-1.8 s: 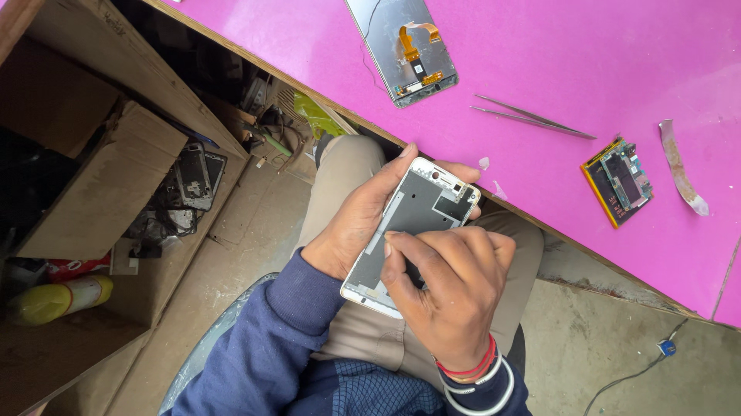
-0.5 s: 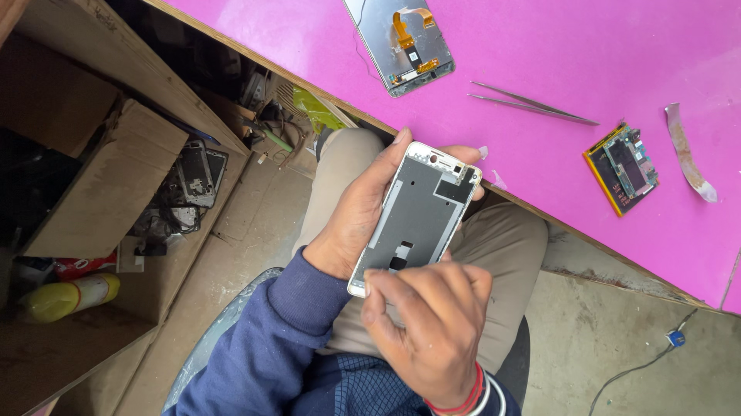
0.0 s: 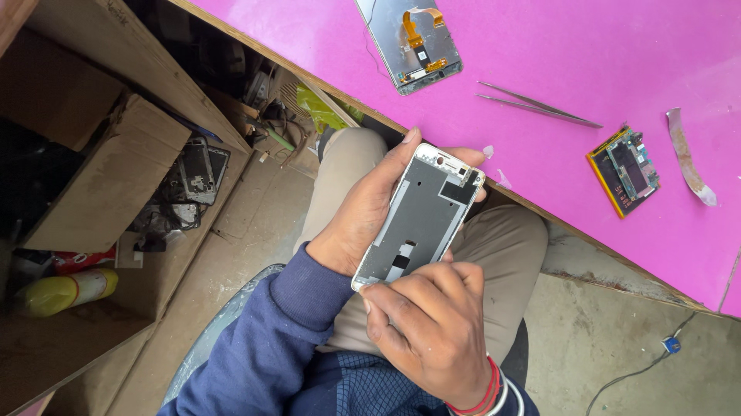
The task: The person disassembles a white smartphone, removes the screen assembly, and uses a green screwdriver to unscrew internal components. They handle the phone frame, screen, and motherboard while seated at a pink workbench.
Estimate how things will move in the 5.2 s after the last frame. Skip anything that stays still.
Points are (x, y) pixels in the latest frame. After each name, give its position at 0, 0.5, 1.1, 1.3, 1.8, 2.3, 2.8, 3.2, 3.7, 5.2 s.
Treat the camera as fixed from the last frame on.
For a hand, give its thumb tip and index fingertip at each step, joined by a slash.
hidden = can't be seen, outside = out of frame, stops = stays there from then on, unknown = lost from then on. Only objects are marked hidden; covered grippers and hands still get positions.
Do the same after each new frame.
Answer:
white smartphone frame: (419, 224) (420, 220) (418, 219) (421, 220) (417, 219) (420, 228) (405, 207) (387, 191) (458, 263) (421, 203)
left hand: (409, 130)/(478, 157) (410, 125)/(481, 151) (411, 123)/(484, 151) (412, 125)/(484, 151) (411, 125)/(482, 152) (410, 128)/(481, 151) (342, 109)/(439, 111) (262, 206)/(323, 106) (421, 240)/(495, 185) (378, 176)/(451, 163)
right hand: (368, 305)/(368, 289) (372, 294)/(372, 279) (370, 299)/(369, 282) (369, 299)/(367, 284) (371, 298)/(371, 285) (388, 315)/(398, 304) (388, 344)/(392, 335) (492, 273)/(481, 254) (518, 228)/(524, 211) (430, 197)/(443, 178)

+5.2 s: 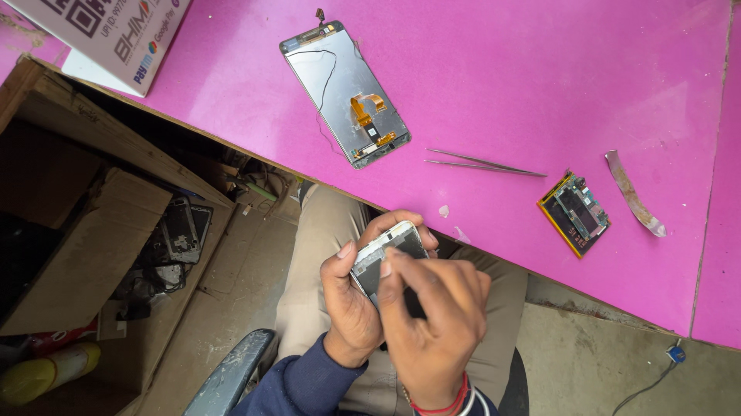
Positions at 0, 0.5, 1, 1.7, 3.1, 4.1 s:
white smartphone frame: (389, 263) (383, 279) (371, 289) (362, 287) (377, 275) (380, 277)
left hand: (344, 243)/(415, 219) (338, 243)/(416, 218) (339, 208)/(416, 204) (342, 208)/(415, 211) (346, 190)/(427, 199) (345, 194)/(422, 195)
right hand: (396, 259)/(405, 241) (385, 271)/(393, 255) (381, 262)/(389, 243) (364, 253)/(367, 233) (350, 332)/(348, 313) (353, 337)/(353, 321)

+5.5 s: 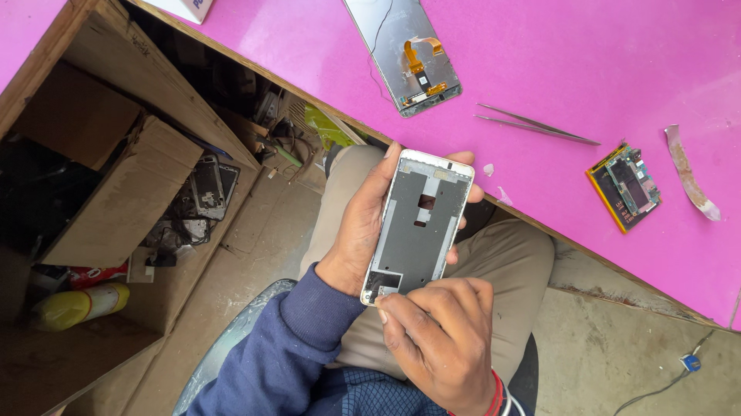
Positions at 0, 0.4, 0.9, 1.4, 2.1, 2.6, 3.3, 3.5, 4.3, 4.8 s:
white smartphone frame: (417, 231) (417, 230) (429, 224) (402, 263) (359, 280) (352, 269) outside (239, 400) (201, 380) (257, 341)
small metal scalpel blade: hidden hidden hidden hidden (544, 163) (539, 165) hidden hidden (385, 372) (360, 366)
left hand: (391, 143)/(471, 153) (389, 142)/(469, 150) (403, 144)/(478, 159) (335, 149)/(435, 153) (269, 156)/(385, 141) (251, 172)/(346, 140) (239, 415)/(204, 362) (244, 396)/(214, 339) (272, 355)/(166, 260) (97, 343)/(231, 252)
right hand: (384, 313)/(384, 297) (381, 307)/(384, 291) (401, 309)/(404, 299) (531, 267)/(537, 259) (549, 189)/(552, 174) (546, 187)/(549, 174) (432, 371)/(443, 364) (399, 370)/(415, 368) (387, 361)/(404, 366) (375, 348)/(386, 350)

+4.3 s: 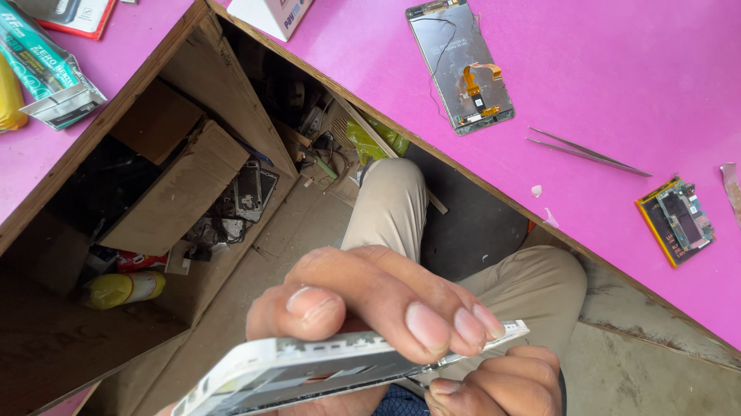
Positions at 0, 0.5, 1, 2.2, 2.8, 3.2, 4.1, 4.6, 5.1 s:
white smartphone frame: (347, 369) (360, 340) (357, 305) (330, 269) (260, 251) (214, 185) (62, 172) (107, 183) (231, 138)
small metal scalpel blade: (421, 385) (409, 359) (450, 336) hidden (521, 184) outside stops
green electric screwdriver: hidden hidden hidden hidden hidden hidden outside (110, 5) (463, 196)
left hand: (390, 355)/(334, 263) (218, 326)/(348, 258) (175, 361)/(332, 252) (128, 316)/(291, 183) (75, 218)/(216, 123) (31, 205)/(139, 80) outside outside (79, 169)/(159, 42)
right hand: (427, 374)/(444, 381) (419, 361)/(432, 363) (436, 349)/(456, 356) (482, 318)/(501, 315) (540, 234)/(556, 217) (609, 220)/(596, 218) outside outside (476, 249)/(459, 227)

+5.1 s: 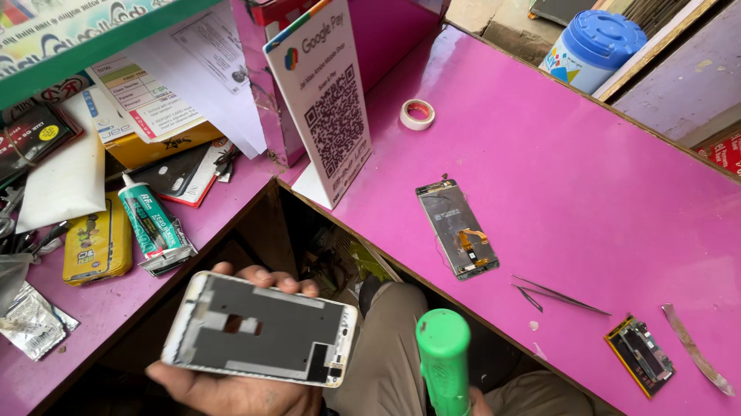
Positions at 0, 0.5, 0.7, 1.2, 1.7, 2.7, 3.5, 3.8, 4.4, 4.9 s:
white smartphone frame: (264, 332) (493, 378) (522, 386) (496, 364) (487, 363) (484, 312) (519, 324) (516, 316) (499, 331) (480, 374)
green electric screwdriver: (445, 361) outside outside outside outside outside outside outside outside outside
left hand: (147, 371)/(223, 269) (419, 310)/(504, 297) (459, 316)/(538, 312) (451, 312)/(526, 298) (451, 311)/(514, 297) (452, 281)/(501, 255) (478, 307)/(536, 270) (483, 310)/(535, 270) (446, 351)/(526, 310) outside/(512, 345)
right hand: (461, 409)/(445, 382) outside outside outside outside outside outside outside outside outside

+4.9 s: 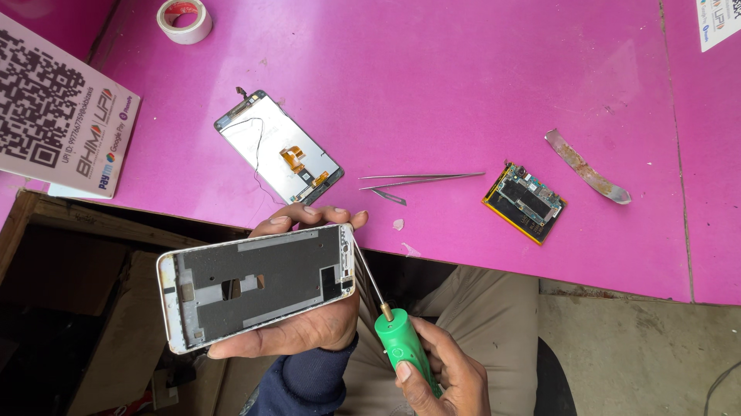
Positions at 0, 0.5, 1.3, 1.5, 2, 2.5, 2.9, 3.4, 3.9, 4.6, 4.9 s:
white smartphone frame: (259, 285) (261, 287) (262, 284) (262, 286) (262, 286) (261, 288) (262, 291) (263, 291) (259, 293) (259, 263) (263, 212)
green electric screwdriver: (401, 344) (403, 343) (400, 340) (402, 340) (400, 344) (393, 345) (396, 345) (396, 349) (391, 346) (404, 342) (433, 332)
left hand: (204, 367)/(286, 240) (207, 367)/(287, 235) (206, 366)/(292, 235) (215, 366)/(291, 237) (218, 370)/(292, 238) (226, 372)/(289, 235) (224, 371)/(291, 234) (220, 370)/(291, 241) (216, 374)/(286, 240) (187, 333)/(296, 220) (175, 240)/(309, 186)
right hand: (404, 365)/(412, 319) (403, 361)/(414, 318) (401, 362)/(412, 316) (402, 361)/(413, 316) (400, 366)/(413, 322) (393, 367)/(407, 324) (394, 366)/(408, 323) (396, 371)/(408, 324) (389, 370)/(404, 325) (401, 364)/(417, 318) (420, 352)/(443, 305)

